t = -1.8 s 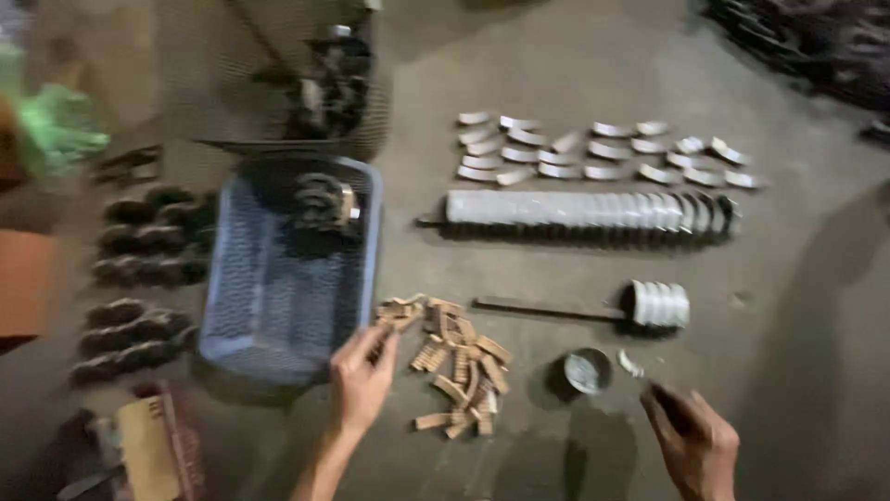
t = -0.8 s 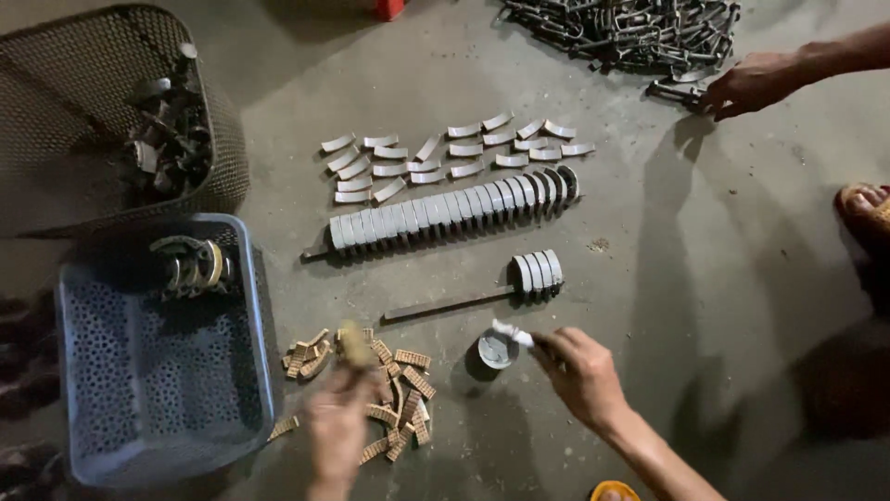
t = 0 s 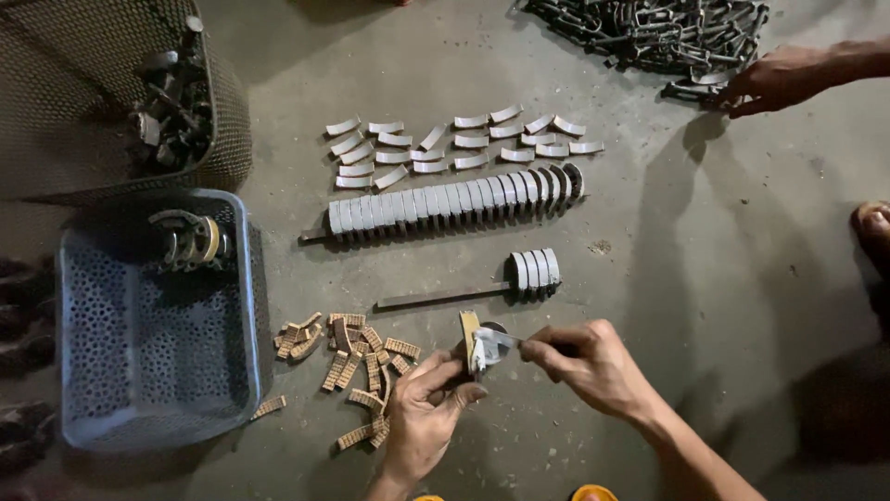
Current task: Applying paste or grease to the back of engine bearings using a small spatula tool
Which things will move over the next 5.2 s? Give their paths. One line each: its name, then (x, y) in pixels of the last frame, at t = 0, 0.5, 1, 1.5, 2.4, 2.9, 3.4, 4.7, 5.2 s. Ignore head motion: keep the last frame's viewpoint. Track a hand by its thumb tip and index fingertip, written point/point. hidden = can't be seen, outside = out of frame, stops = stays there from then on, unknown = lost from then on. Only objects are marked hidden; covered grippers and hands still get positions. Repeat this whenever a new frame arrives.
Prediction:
small metal spatula: (517, 344) (514, 368) (521, 354) (545, 334) (564, 352) (550, 357) (535, 351) (527, 356) (527, 344)
curved metal shoe with yellowish face: (471, 341) (478, 344) (489, 360) (484, 356) (493, 270) (509, 267) stops
curved metal shoe with gray face: hidden hidden hidden hidden hidden (198, 219) (156, 215) (483, 327) (491, 344)
left hand: (489, 391)/(484, 379) (488, 395)/(486, 374) (478, 408)/(486, 386) (482, 405)/(488, 380) (488, 297)/(490, 298) (256, 246)/(249, 249) (184, 227)/(186, 227) (494, 376)/(491, 357) (489, 388)/(491, 366)
right hand: (526, 351)/(520, 359) (528, 378)/(524, 375) (531, 363)/(531, 373) (557, 351)/(550, 364) (570, 374)/(563, 359) (556, 373)/(551, 366) (545, 369)/(543, 361) (534, 364)/(532, 363) (533, 352)/(531, 353)

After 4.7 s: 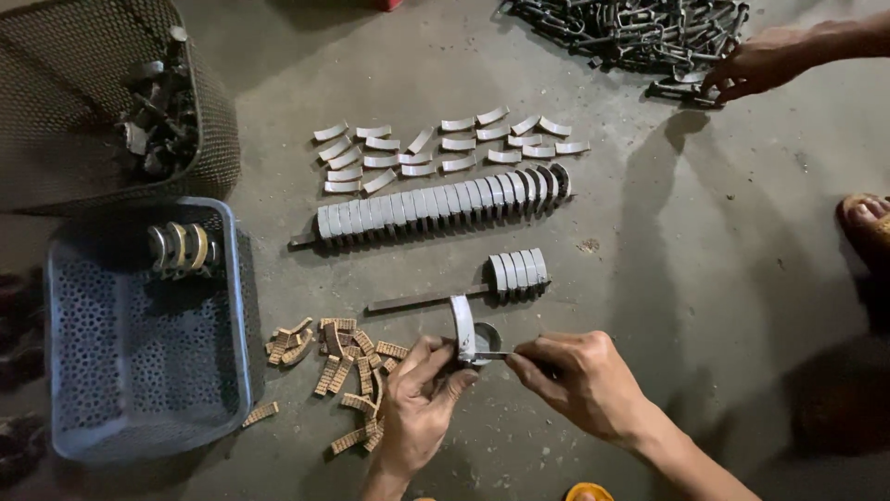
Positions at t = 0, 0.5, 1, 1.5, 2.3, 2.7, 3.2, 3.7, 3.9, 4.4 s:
small metal spatula: (509, 356) (510, 344) (528, 341) (568, 349) (545, 362) (522, 335) (533, 345) (520, 365) stops
curved metal shoe with gray face: (463, 328) (472, 345) (491, 361) (481, 272) stops
curved metal shoe with yellowish face: (199, 246) (199, 246) (199, 246) (199, 246) (199, 246) (224, 262) (470, 337) (484, 348) (474, 346) (486, 354)
left hand: (477, 377)/(475, 358) (474, 389)/(476, 367) (479, 405)/(486, 382) (482, 299)/(473, 282) (194, 270)/(184, 251) (241, 300)/(239, 281) (475, 380)/(477, 357) (496, 397)/(494, 379) (488, 395)/(485, 370) (497, 406)/(493, 384)
right hand: (515, 365)/(514, 363) (516, 353)/(515, 354) (535, 348)/(538, 367) (576, 360)/(558, 366) (552, 373)/(547, 379) (532, 349)/(530, 335) (541, 358)/(536, 364) (524, 374)/(524, 381) (535, 381)/(535, 383) (529, 378)/(532, 384)

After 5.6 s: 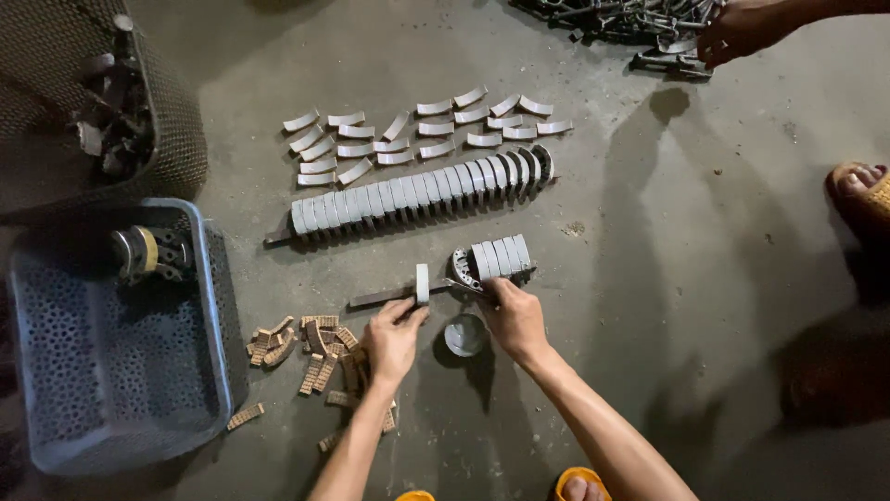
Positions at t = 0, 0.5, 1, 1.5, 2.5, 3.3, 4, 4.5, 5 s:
small metal spatula: (480, 292) (474, 284) (519, 288) (506, 342) (510, 331) (513, 348) (504, 351) (498, 340) (502, 355)
curved metal shoe with yellowish face: (421, 284) (455, 263) stops
curved metal shoe with yellowish face: (147, 249) (147, 249) (147, 249) (147, 249) (147, 249) (147, 249) (147, 249) (179, 315) (442, 339)
left hand: (431, 312)/(419, 300) (464, 292)/(456, 281) (453, 294)/(452, 280) (494, 360)/(442, 313) (462, 346)/(484, 302) (332, 346)/(294, 320) (142, 270)/(138, 256) (185, 349)/(196, 325) (455, 384)/(457, 364)
right hand: (479, 300)/(484, 289) (478, 297)/(486, 299) (512, 304)/(519, 291) (517, 348)/(514, 339) (523, 338)/(521, 340) (517, 361)/(517, 353) (512, 362)/(518, 347) (501, 348)/(502, 337) (510, 364)/(503, 375)

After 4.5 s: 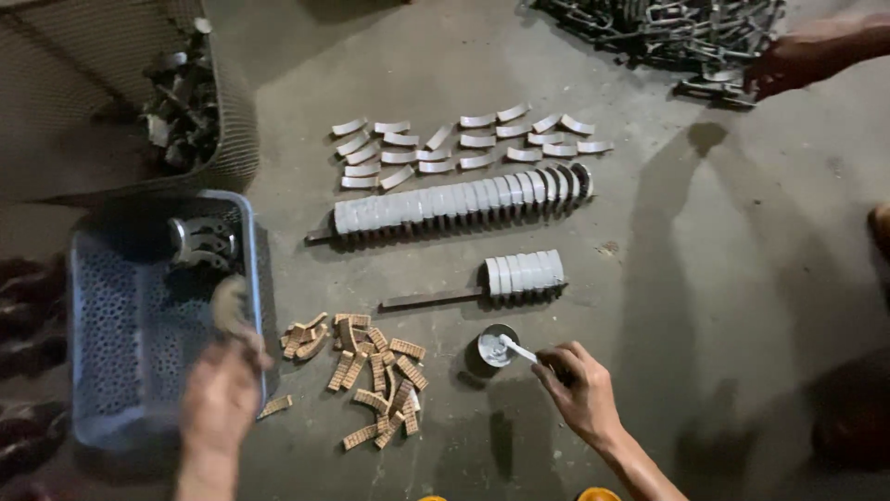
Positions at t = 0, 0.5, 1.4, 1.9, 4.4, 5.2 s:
small metal spatula: (535, 359) (547, 376) (541, 403) (539, 388) (572, 369) (549, 392)
curved metal shoe with yellowish face: (234, 315) (488, 357) (495, 372) (500, 377) (488, 284) (488, 284)
curved metal shoe with gray face: (179, 239) (179, 239) (179, 239) (179, 239) (182, 238) (522, 369)
left hand: (236, 348)/(246, 325) (498, 401)/(500, 381) (510, 423)/(501, 401) (504, 428)/(503, 401) (194, 269)/(189, 255) (526, 414)/(527, 401)
right hand: (538, 368)/(540, 356) (556, 385)/(547, 395) (550, 413)/(549, 413) (549, 400)/(548, 399) (582, 382)/(579, 380) (554, 402)/(549, 408)

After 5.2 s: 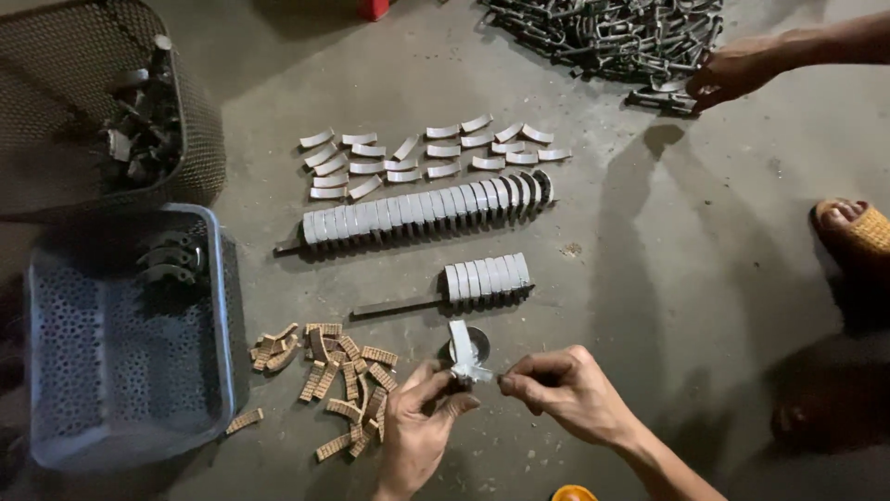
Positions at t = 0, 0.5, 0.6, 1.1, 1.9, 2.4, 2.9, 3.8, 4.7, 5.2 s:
small metal spatula: (501, 379) (513, 378) (509, 387) (504, 366) (547, 349) (511, 364) (503, 367) (497, 388) (510, 381) (520, 377)
curved metal shoe with gray face: (462, 351) (451, 353) (453, 354) (467, 365) (424, 303) (440, 288) stops
dark curved metal shoe: (167, 273) (167, 273) (167, 273) (167, 273) (167, 273) (167, 273) (168, 274) (460, 361) (471, 375) (482, 398)
left hand: (478, 400)/(479, 387) (469, 402)/(468, 378) (472, 402)/(472, 393) (470, 415)/(474, 391) (430, 329)/(423, 321) (424, 335)/(428, 327) (211, 268)/(189, 281) (475, 414)/(465, 389) (476, 422)/(470, 402) (471, 443)/(472, 419)
right hand: (505, 388)/(502, 394) (518, 392)/(514, 388) (515, 399)/(513, 398) (509, 379)/(510, 379) (553, 362)/(538, 369) (521, 374)/(514, 385) (510, 376)/(511, 372) (500, 399)/(501, 409) (517, 395)/(520, 396) (525, 388)/(525, 396)

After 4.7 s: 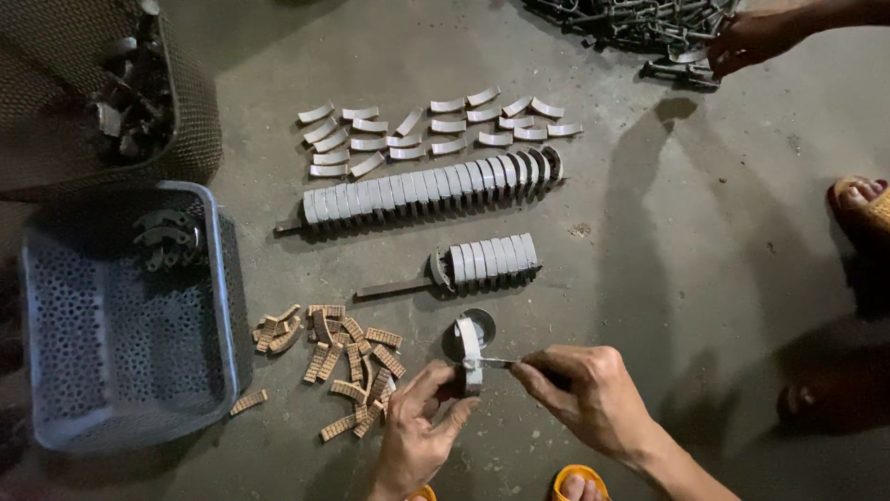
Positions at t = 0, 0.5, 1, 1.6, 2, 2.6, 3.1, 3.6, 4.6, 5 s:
small metal spatula: (512, 363) (522, 358) (529, 329) (516, 342) (524, 343) (525, 322) (507, 356) (523, 358) (531, 346) (583, 320)
dark curved metal shoe: (471, 356) (482, 381) (408, 279) (436, 273) stops
dark curved metal shoe: (164, 235) (164, 235) (164, 235) (164, 235) (154, 237) (326, 316) (471, 328) (468, 330) (494, 367) (425, 299)
left hand: (476, 403)/(470, 384) (471, 425)/(473, 401) (414, 308)/(408, 293) (413, 325)/(420, 307) (186, 236)/(167, 252) (352, 342)/(346, 327) (483, 375)/(481, 362) (477, 379)/(479, 358) (481, 409)/(491, 388) (427, 336)/(430, 325)
right hand: (519, 377)/(521, 378) (527, 370)/(526, 378) (536, 343)/(526, 348) (525, 350)/(516, 359) (531, 354)/(523, 363) (526, 337)/(525, 315) (512, 367)/(510, 374) (531, 367)/(533, 372) (537, 353)/(541, 369) (589, 333)/(573, 345)

